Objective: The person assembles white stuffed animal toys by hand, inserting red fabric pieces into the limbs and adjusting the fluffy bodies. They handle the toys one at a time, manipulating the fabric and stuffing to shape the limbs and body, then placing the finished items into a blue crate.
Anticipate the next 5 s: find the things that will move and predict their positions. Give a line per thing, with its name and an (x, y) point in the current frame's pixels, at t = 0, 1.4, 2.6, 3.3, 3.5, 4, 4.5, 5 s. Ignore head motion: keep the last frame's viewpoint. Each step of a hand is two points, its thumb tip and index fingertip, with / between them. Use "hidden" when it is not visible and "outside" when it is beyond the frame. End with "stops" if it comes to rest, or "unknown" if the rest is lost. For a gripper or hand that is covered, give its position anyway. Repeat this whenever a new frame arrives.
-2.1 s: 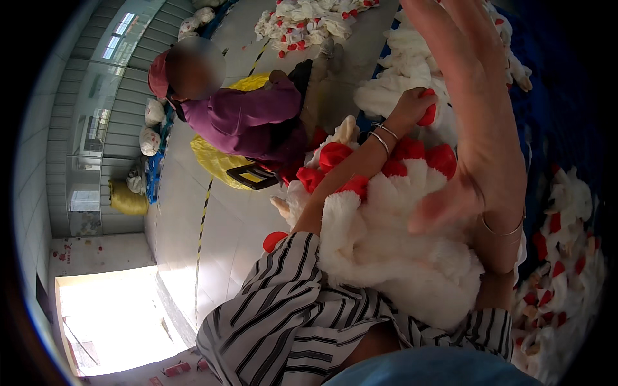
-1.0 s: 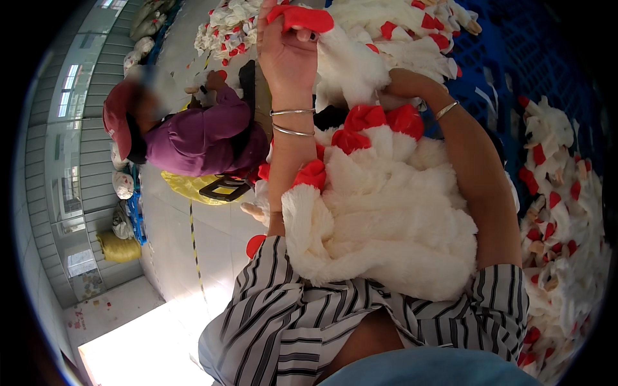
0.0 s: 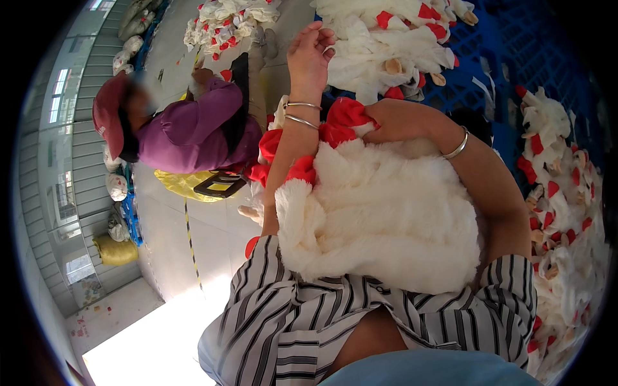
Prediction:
white plush lamb skin with red feet: (396, 147) (425, 97) (422, 103) (369, 46) (388, 70) (366, 52) (414, 49) (381, 47)
left hand: (315, 32)/(320, 25) (376, 53)/(378, 54) (395, 91)/(393, 74) (416, 124)/(409, 123) (394, 117)/(379, 117) (373, 84)/(351, 89) (382, 27)/(397, 36) (354, 36)/(356, 40)
right hand: (367, 139)/(377, 124) (505, 186)/(493, 158) (435, 164)/(430, 150) (394, 31)/(389, 40) (400, 33)/(400, 45) (374, 38)/(374, 45) (382, 47)/(393, 53) (384, 65)/(395, 72)

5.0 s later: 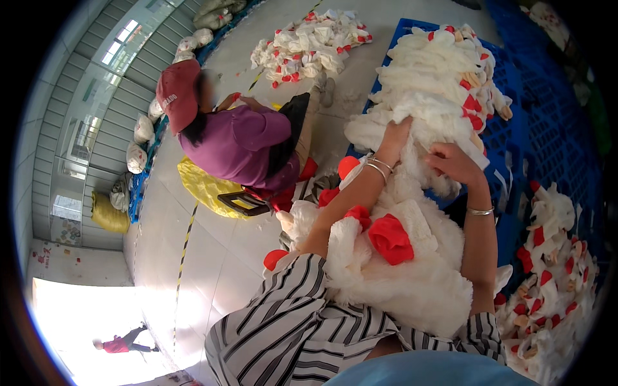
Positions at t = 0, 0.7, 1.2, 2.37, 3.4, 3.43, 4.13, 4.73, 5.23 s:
white plush lamb skin with red feet: (433, 135) (445, 130) (439, 134) (434, 141) (439, 169) stops
left hand: (412, 118)/(411, 120) (435, 132)/(437, 126) (433, 119)/(424, 99) (413, 103)/(420, 109) (361, 85)/(324, 24) (358, 84)/(322, 25) (324, 29)/outside (412, 102)/(407, 48) (437, 121)/(435, 86)
right hand: (431, 153)/(437, 160) (473, 126)/(466, 116) (451, 129)/(456, 109) (452, 126)/(445, 119) (467, 119)/(460, 124) (466, 119)/(459, 124) (447, 122)/(443, 130) (443, 122)/(440, 129) (447, 118)/(443, 126)

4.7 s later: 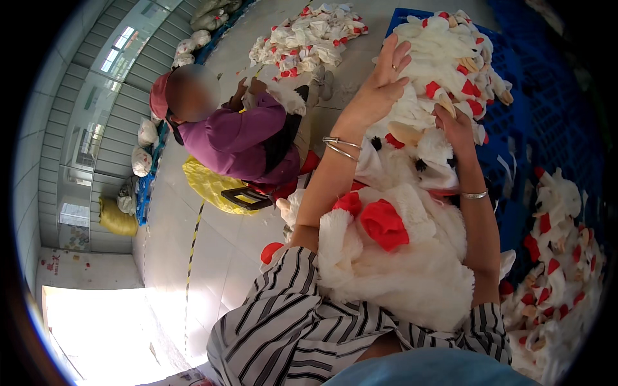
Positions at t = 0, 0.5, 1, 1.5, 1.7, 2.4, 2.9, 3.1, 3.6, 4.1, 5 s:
white plush lamb skin with red feet: (431, 152) (431, 154) (448, 143) (442, 150) (443, 148) (413, 121) (433, 117) (544, 159) hidden hidden hidden
white plush lamb skin with red feet: (406, 195) (406, 195) (406, 195) (406, 195) (406, 195) (406, 195) (406, 195) (406, 195) (419, 199) (458, 138) (422, 147)
left hand: (397, 85)/(388, 32) (427, 103)/(423, 70) (404, 126)/(411, 125) (443, 153)/(446, 126) (434, 142)/(434, 134) (404, 93)/(407, 98) (395, 91)/(398, 95) (399, 109)/(399, 112) (378, 93)/(382, 93) (372, 84)/(380, 83) (360, 77)/(365, 99)
right hand: (436, 106)/(434, 113) (440, 101)/(436, 110) (510, 108)/(495, 104) (472, 100)/(465, 99) (484, 99)/(478, 97) (426, 113)/(425, 122) (493, 99)/(481, 105) (600, 183)/(604, 173) (395, 168)/(401, 145) (449, 8)/outside (436, 143)/(440, 126)

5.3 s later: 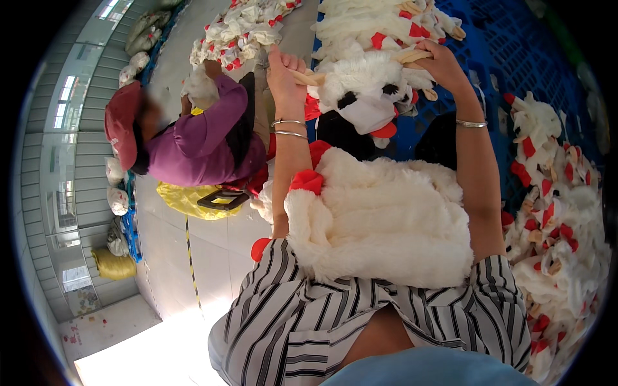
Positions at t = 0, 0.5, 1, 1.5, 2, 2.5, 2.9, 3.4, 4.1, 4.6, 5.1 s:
white plush lamb skin with red feet: (367, 89) (377, 82) (379, 96) (387, 82) (390, 88) (395, 91) (386, 100) (388, 97) (398, 106) (401, 101) (395, 100)
left hand: (274, 47)/(280, 65) (281, 55)/(284, 62) (352, 59)/(350, 60) (372, 76)/(369, 72) (346, 53)/(357, 47) (373, 63)/(370, 51) (375, 75)/(375, 67) (368, 62)/(366, 55) (376, 76)/(382, 72) (376, 68)/(378, 67) (387, 72)/(387, 77)
right hand: (413, 57)/(415, 51) (419, 32)/(415, 28) (382, 79)/(394, 71) (442, 34)/(425, 32) (404, 57)/(398, 59) (411, 57)/(405, 58) (386, 70)/(388, 52) (404, 60)/(412, 56) (400, 72)/(401, 66) (403, 51)/(415, 63) (396, 59)/(400, 60)

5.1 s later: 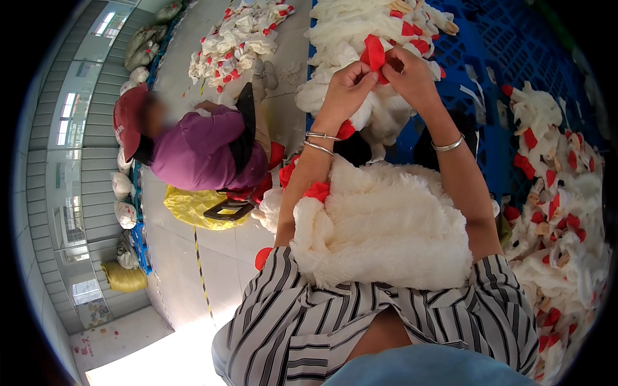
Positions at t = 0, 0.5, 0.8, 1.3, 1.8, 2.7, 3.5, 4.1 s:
white plush lamb skin with red feet: (381, 104) (387, 110) (388, 107) (390, 114) (400, 90) (384, 107) (382, 114) (382, 113)
left hand: (376, 75)/(377, 80) (364, 71)/(365, 74) (372, 73)/(374, 74) (375, 82)/(377, 79) (312, 85)/(310, 77) (344, 67)/(345, 57) (354, 67)/(354, 64) (359, 70)/(361, 67)
right hand: (384, 61)/(389, 61) (380, 71)/(380, 80) (391, 58)/(383, 58) (389, 67)/(384, 57) (483, 43)/(478, 37) (375, 64)/(374, 62) (364, 78)/(368, 72) (374, 68)/(368, 65)

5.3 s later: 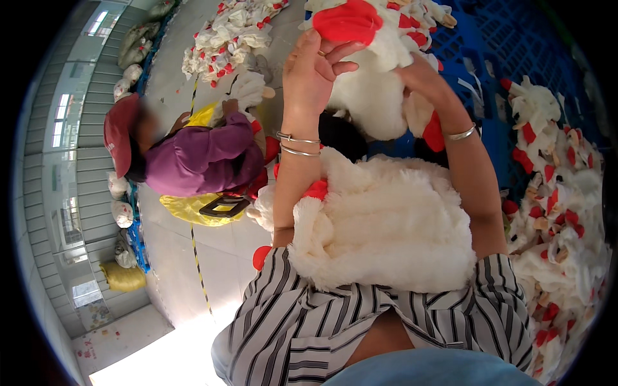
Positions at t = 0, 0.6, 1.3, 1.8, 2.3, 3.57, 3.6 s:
white plush lamb skin with red feet: (377, 262) (377, 262) (343, 212) (360, 40) (367, 78) (406, 63) (402, 66)
left hand: (311, 33)/(334, 27) (291, 37)/(305, 27) (356, 55)/(374, 57) (344, 57)/(354, 51) (350, 62)/(354, 56) (360, 74)/(355, 66) (373, 80)/(366, 64)
right hand: (381, 69)/(384, 70) (363, 209)/(354, 181) (422, 176)/(408, 167) outside (391, 34)/(381, 27) (450, 15)/(435, 19) (447, 15)/(431, 19)

